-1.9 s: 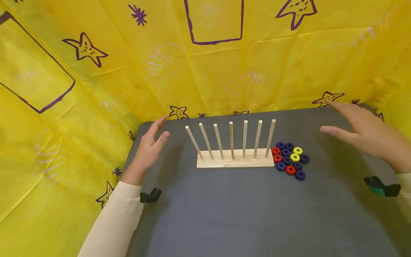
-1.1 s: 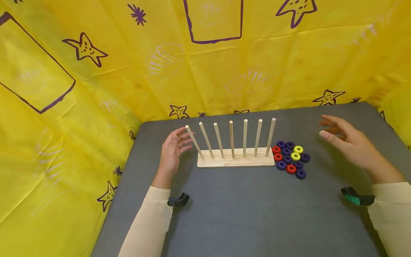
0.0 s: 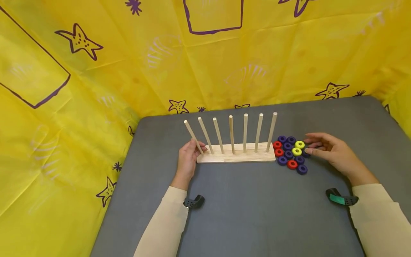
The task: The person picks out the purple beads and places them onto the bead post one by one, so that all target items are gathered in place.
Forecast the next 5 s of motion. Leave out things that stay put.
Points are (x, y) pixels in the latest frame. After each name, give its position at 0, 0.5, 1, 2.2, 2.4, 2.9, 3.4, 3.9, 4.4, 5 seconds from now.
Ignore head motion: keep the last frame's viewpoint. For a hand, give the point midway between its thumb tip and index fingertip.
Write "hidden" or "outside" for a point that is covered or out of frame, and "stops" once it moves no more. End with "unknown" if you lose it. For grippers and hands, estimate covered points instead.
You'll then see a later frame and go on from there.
purple ring bead: (306, 153) (307, 152) (308, 151) (310, 146) (310, 145) (310, 142) (309, 140) (305, 137) (298, 134) (290, 123)
right hand: (307, 144) (306, 150) (307, 151) (309, 146) (308, 146) (309, 143) (308, 142) (304, 141) (297, 139) (288, 127)

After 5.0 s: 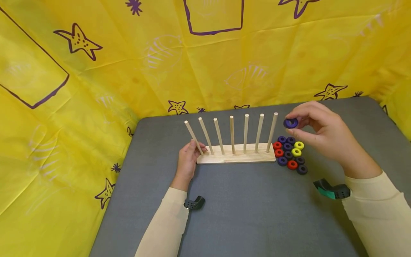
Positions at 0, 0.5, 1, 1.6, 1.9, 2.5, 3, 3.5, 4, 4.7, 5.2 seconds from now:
purple ring bead: (291, 123) (284, 116) (278, 113) (276, 115) (276, 117) (268, 150) stops
right hand: (289, 127) (283, 121) (276, 117) (274, 118) (273, 120) (275, 120) (277, 121) (286, 120) (295, 118) (295, 124) (294, 132)

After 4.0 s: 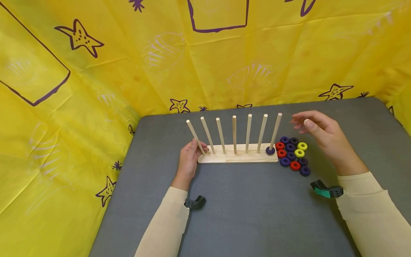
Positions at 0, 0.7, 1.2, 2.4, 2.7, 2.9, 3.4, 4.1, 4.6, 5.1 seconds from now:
purple ring bead: (294, 141) (294, 141) (294, 141) (296, 139) (298, 137) (299, 135) (300, 135) (300, 132) (299, 131) (299, 128)
right hand: (299, 119) (299, 124) (297, 132) (293, 138) (296, 135) (298, 134) (298, 134) (297, 132) (297, 130) (296, 129)

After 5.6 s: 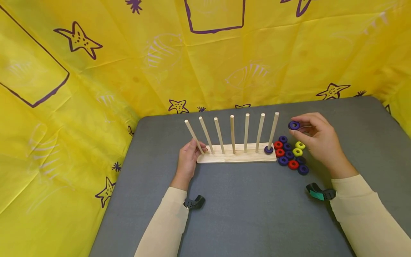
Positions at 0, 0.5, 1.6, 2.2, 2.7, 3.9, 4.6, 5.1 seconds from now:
purple ring bead: (294, 125) (293, 124) (286, 116) (279, 112) (278, 114) (269, 147) stops
right hand: (293, 127) (291, 127) (285, 120) (277, 116) (276, 118) (275, 119) (286, 114) (297, 112)

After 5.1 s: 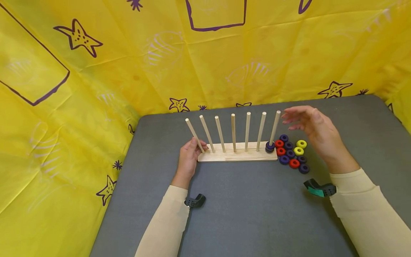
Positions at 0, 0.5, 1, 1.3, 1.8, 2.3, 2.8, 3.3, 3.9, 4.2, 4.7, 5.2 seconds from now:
purple ring bead: (284, 138) (284, 138) (284, 138) (284, 138) (284, 137) (286, 136) (289, 134) (290, 133) (291, 131) (291, 131) (292, 129) (290, 128)
right hand: (298, 110) (295, 115) (289, 122) (287, 126) (284, 134) (284, 134) (287, 133) (288, 132) (289, 131) stops

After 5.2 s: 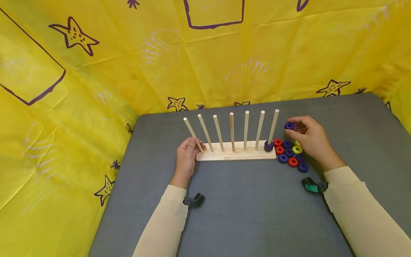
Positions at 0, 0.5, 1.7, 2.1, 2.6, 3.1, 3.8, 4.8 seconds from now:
purple ring bead: (289, 126) (289, 124) (287, 122) (289, 121) (289, 120) (285, 115) (278, 111) (277, 112)
right hand: (287, 127) (286, 125) (285, 124) (286, 123) (287, 125) (283, 119) (275, 114) (274, 115)

